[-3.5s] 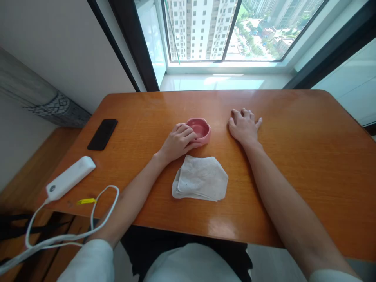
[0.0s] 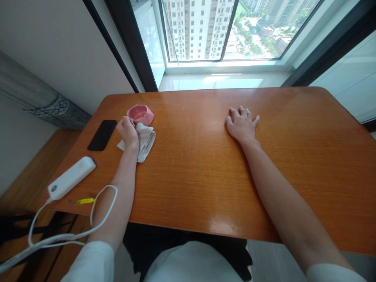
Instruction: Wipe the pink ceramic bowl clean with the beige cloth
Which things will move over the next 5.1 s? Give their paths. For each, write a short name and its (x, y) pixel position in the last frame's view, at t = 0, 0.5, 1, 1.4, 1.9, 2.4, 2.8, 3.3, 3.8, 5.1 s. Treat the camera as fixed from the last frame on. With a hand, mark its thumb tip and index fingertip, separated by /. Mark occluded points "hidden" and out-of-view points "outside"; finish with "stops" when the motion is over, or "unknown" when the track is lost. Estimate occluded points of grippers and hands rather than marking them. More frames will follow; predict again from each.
pink ceramic bowl: (140, 115) (140, 115) (140, 115) (140, 115) (140, 115) (140, 115) (140, 115) (141, 115) (192, 131) (224, 154)
beige cloth: (142, 141) (142, 141) (142, 141) (144, 142) (144, 142) (144, 142) (144, 142) (145, 143) (164, 152) (185, 197)
left hand: (127, 119)/(130, 123) (128, 119)/(132, 124) (125, 117)/(132, 116) (137, 119)/(143, 118) (136, 119)/(143, 118) (136, 119)/(143, 118) (136, 119)/(142, 118) (146, 118)/(145, 123) (194, 140)/(191, 145) (178, 193)/(176, 195)
right hand: (228, 117)/(229, 110) (228, 117)/(229, 110) (228, 116)/(230, 110) (228, 117)/(229, 110) (228, 117)/(230, 110) (228, 117)/(230, 110) (228, 117)/(229, 110) (228, 117)/(229, 110) (228, 117)/(229, 111) (244, 197)/(242, 183)

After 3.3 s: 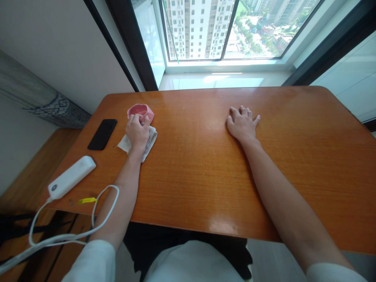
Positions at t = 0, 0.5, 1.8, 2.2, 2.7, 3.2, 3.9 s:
pink ceramic bowl: (141, 114) (192, 131) (225, 153) stops
beige cloth: (145, 143) (164, 151) (185, 198) (185, 221) (179, 246) (184, 277) (182, 195)
left hand: (146, 117)/(145, 122) (194, 140)/(191, 144) (179, 193)/(177, 194) (174, 248)/(181, 268) outside outside (144, 215)/(152, 212)
right hand: (228, 116)/(230, 109) (229, 116)/(230, 110) (245, 197)/(243, 183) (213, 212)/(193, 198) (184, 250)/(144, 244) (205, 254)/(197, 256) (224, 221)/(213, 214)

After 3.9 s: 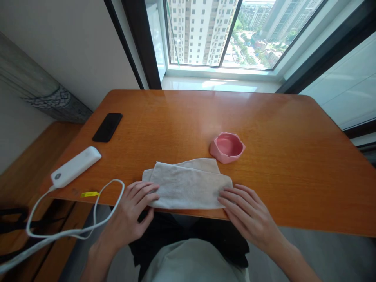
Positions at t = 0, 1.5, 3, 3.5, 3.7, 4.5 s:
beige cloth: (187, 186) (190, 178) (177, 177) (221, 185) (292, 167) (227, 152)
left hand: (150, 204)/(159, 201) (186, 183)/(192, 178) (156, 177)/(158, 171) (163, 179)/(170, 175) (166, 180)/(172, 175) (152, 155)/(156, 150)
right hand: (227, 208)/(217, 202) (229, 179)/(222, 170) (154, 221)/(153, 180) (229, 184)/(223, 182) (309, 161)/(304, 161) (220, 157)/(219, 160)

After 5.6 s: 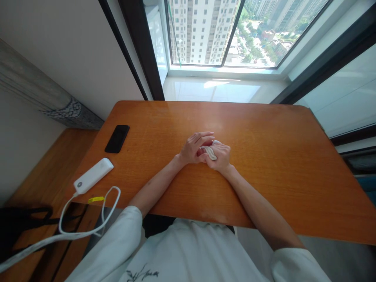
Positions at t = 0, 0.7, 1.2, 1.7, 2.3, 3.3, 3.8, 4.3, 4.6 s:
pink ceramic bowl: (206, 149) (211, 137) (208, 141) (208, 143) (206, 135) (203, 132) (198, 130) (198, 130) (205, 128)
beige cloth: (212, 150) hidden hidden hidden hidden (212, 127) (208, 127) (205, 133) (215, 129)
left hand: (207, 158)/(214, 139) (206, 152)/(205, 136) (203, 159)/(209, 141) (204, 157)/(201, 143) (198, 144)/(201, 129) (208, 145)/(207, 129) (200, 146)/(197, 119) (204, 139)/(202, 141) (211, 139)/(202, 117)
right hand: (200, 153)/(210, 159) (212, 120)/(204, 126) (198, 127)/(197, 131) (199, 126)/(198, 131) (211, 118)/(208, 126) (213, 120)/(210, 126) (212, 121)/(200, 126) (205, 131)/(198, 142) (219, 121)/(208, 130)

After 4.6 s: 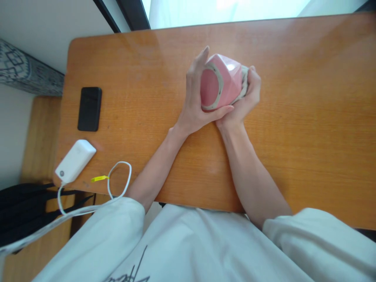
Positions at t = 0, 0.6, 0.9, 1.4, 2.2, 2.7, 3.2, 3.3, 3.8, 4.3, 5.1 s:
pink ceramic bowl: (221, 82) (213, 86) (203, 88) (208, 90) (214, 89) (214, 85) (216, 96) (222, 108) (224, 137) (216, 142) (221, 136)
beige cloth: (243, 82) (231, 82) (218, 90) (223, 85) (233, 81) (236, 80) (235, 90) (239, 112) (239, 134) (231, 150) (235, 148)
left hand: (231, 103)/(219, 55) (221, 114)/(211, 57) (197, 81)/(204, 53) (220, 112)/(215, 61) (220, 123)/(214, 63) (215, 126)/(202, 55) (226, 121)/(212, 65) (229, 124)/(217, 78) (228, 159)/(241, 120) (221, 154)/(223, 107) (220, 154)/(222, 104)
right hand: (255, 63)/(228, 86) (243, 59)/(223, 83) (226, 79)/(209, 111) (229, 61)/(215, 81) (242, 49)/(221, 79) (249, 46)/(226, 81) (247, 65)/(224, 92) (247, 93)/(227, 116) (245, 103)/(227, 120) (237, 137)/(230, 153) (246, 128)/(235, 148)

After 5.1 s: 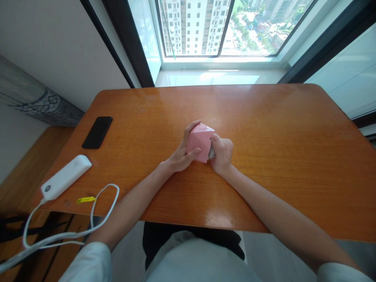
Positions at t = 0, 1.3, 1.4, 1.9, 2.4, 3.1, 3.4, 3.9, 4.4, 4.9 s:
pink ceramic bowl: (200, 143) (201, 145) (201, 146) (207, 139) (206, 139) (205, 139) (211, 138) (204, 138) (206, 143) (203, 139)
beige cloth: (211, 152) (214, 153) (213, 153) (210, 157) (209, 157) (209, 157) (210, 154) (214, 147) (219, 139) (217, 141)
left hand: (199, 156)/(198, 122) (203, 168)/(198, 125) (203, 167)/(199, 125) (163, 125)/(165, 122) (112, 128)/(92, 124) (120, 122)/(95, 111) (211, 159)/(215, 132) (209, 148)/(204, 120) (212, 167)/(214, 134) (209, 159)/(201, 118)
right hand: (213, 133)/(213, 155) (216, 139)/(215, 159) (215, 142)/(215, 162) (217, 118)/(210, 129) unknown

